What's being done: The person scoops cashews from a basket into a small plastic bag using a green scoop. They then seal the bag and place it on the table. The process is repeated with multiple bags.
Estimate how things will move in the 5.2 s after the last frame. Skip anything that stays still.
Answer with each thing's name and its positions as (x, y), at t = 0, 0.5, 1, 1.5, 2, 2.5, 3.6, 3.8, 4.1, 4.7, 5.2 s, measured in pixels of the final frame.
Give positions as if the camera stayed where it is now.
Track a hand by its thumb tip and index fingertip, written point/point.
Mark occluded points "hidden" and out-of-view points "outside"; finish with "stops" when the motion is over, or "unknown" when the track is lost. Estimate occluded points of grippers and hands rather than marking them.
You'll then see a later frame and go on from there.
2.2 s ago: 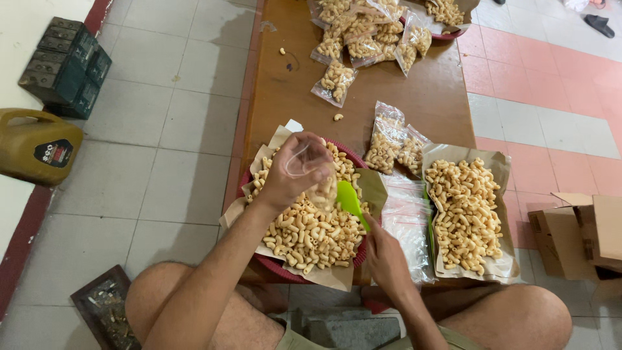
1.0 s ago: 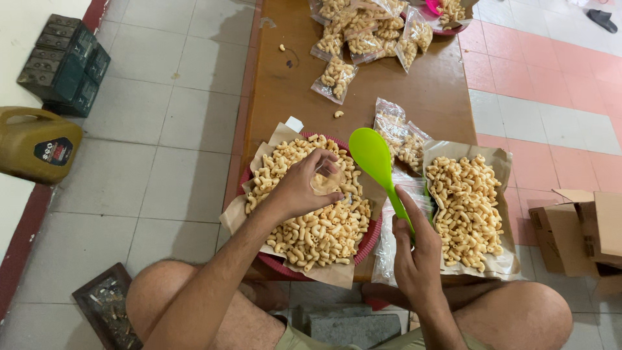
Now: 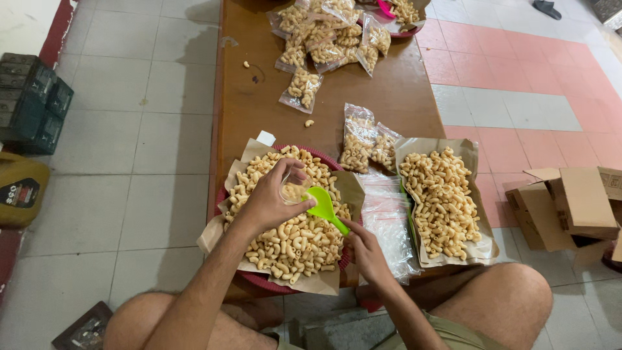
green plastic scoop: (325, 208) (342, 178) (342, 175) (322, 212) (332, 204) (325, 188) (321, 220) (325, 211) (343, 184) (333, 183) (327, 215)
right hand: (353, 236)/(340, 221) (373, 220)/(361, 194) (368, 220)/(362, 189) (344, 239)/(336, 222) (362, 230)/(347, 217) (357, 235)/(351, 204) (345, 242)/(334, 229) (355, 236)/(341, 223) (371, 226)/(362, 202) (362, 232)/(358, 197) (345, 248)/(341, 226)

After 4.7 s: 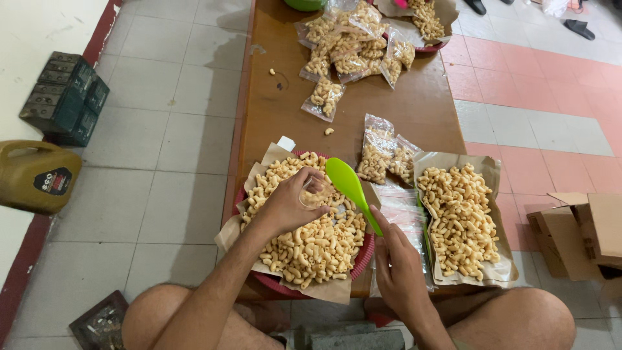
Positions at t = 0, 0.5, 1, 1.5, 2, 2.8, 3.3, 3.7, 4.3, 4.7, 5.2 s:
green plastic scoop: (351, 191) (342, 223) (341, 225) (346, 214) (347, 199) (348, 220) (351, 215) (360, 192) (365, 191) (342, 217) (351, 208)
right hand: (377, 241)/(375, 205) (358, 256)/(355, 234) (367, 250)/(354, 237) (375, 245)/(362, 228) (375, 248)/(370, 217) (369, 252)/(363, 231) (379, 244)/(367, 230) (391, 236)/(381, 211) (387, 235)/(381, 206) (363, 249)/(357, 230) (379, 238)/(366, 224)

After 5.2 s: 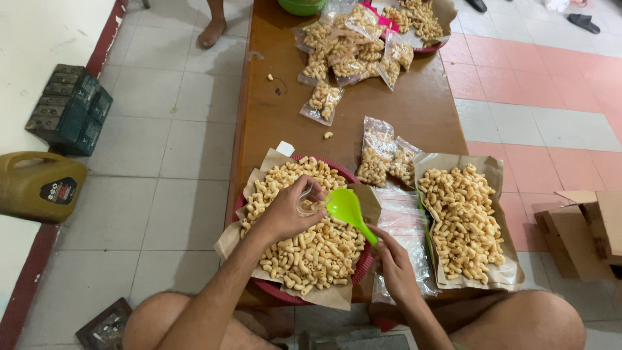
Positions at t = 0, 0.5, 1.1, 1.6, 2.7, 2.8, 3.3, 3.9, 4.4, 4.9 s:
green plastic scoop: (350, 212) (345, 230) (366, 195) (362, 194) (355, 194) (353, 195) (343, 221) (349, 213) (343, 220) (363, 199)
right hand: (379, 242)/(365, 228) (366, 254)/(354, 240) (396, 240)/(386, 215) (388, 240)/(381, 211) (383, 242)/(377, 215) (382, 244)/(375, 216) (364, 252)/(358, 233) (378, 242)/(363, 223) (369, 242)/(352, 227) (392, 238)/(381, 217)

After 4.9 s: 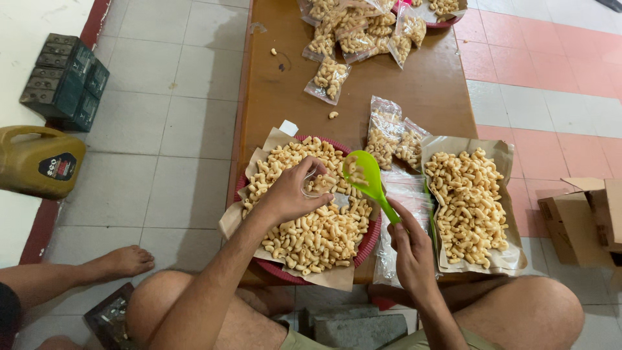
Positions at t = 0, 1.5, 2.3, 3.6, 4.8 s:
green plastic scoop: (369, 182) (359, 199) stops
small clear plastic bag: (318, 183) (340, 213) (360, 214) (352, 219) (391, 232)
left hand: (331, 198)/(323, 177) (351, 230)/(346, 182) (355, 229)/(361, 196) (263, 198)/(249, 190) (348, 270)/(345, 263)
right hand: (398, 223)/(388, 201) (315, 255)/(349, 199) (353, 228)/(341, 220) (353, 232)/(344, 225) (390, 245)/(384, 237)

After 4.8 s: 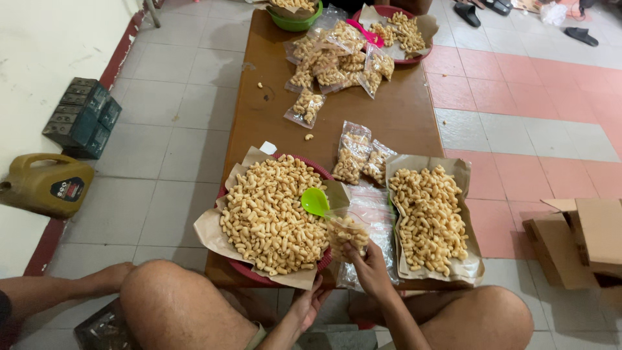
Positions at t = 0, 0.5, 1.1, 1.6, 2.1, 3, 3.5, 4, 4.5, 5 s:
small clear plastic bag: (348, 234) (352, 252) (344, 235) (352, 235) (349, 233) (311, 210) (304, 202) (297, 200) stops
left hand: (321, 278)/(320, 272) (322, 275)/(318, 267) (324, 274)/(320, 267) (324, 274)/(322, 266) (323, 306)/(328, 307) (301, 234)/(299, 208) (298, 215)/(295, 202) (290, 211)/(282, 194) (295, 222)/(284, 197) (294, 219)/(287, 200)
right hand: (346, 245)/(343, 240) (352, 263)/(347, 257) (343, 248)/(337, 240) (352, 247)/(346, 236) (349, 244)/(344, 237) (310, 224)/(315, 197) (299, 225)/(303, 208) (295, 219)/(295, 206) (289, 233)/(294, 212) (302, 217)/(297, 212)

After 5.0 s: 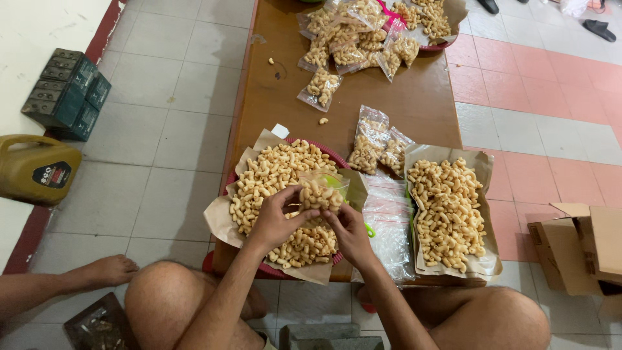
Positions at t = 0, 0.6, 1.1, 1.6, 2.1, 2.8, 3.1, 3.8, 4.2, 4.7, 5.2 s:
left hand: (317, 214)/(308, 192) (321, 209)/(312, 194) (317, 206)/(307, 191) (324, 211)/(319, 200) (322, 206)/(318, 200) (326, 203)/(321, 205) (323, 207)/(316, 199) (324, 216)/(315, 190) (322, 211)/(313, 192) (322, 212)/(313, 193) (322, 212)/(316, 196)
right hand: (324, 211)/(318, 205) (334, 205)/(327, 214) (327, 207)/(325, 213) (335, 207)/(328, 221) (336, 207)/(325, 208) (313, 230)/(322, 207) (317, 226)/(322, 213) (324, 218)/(321, 214) (328, 217)/(321, 210) stops

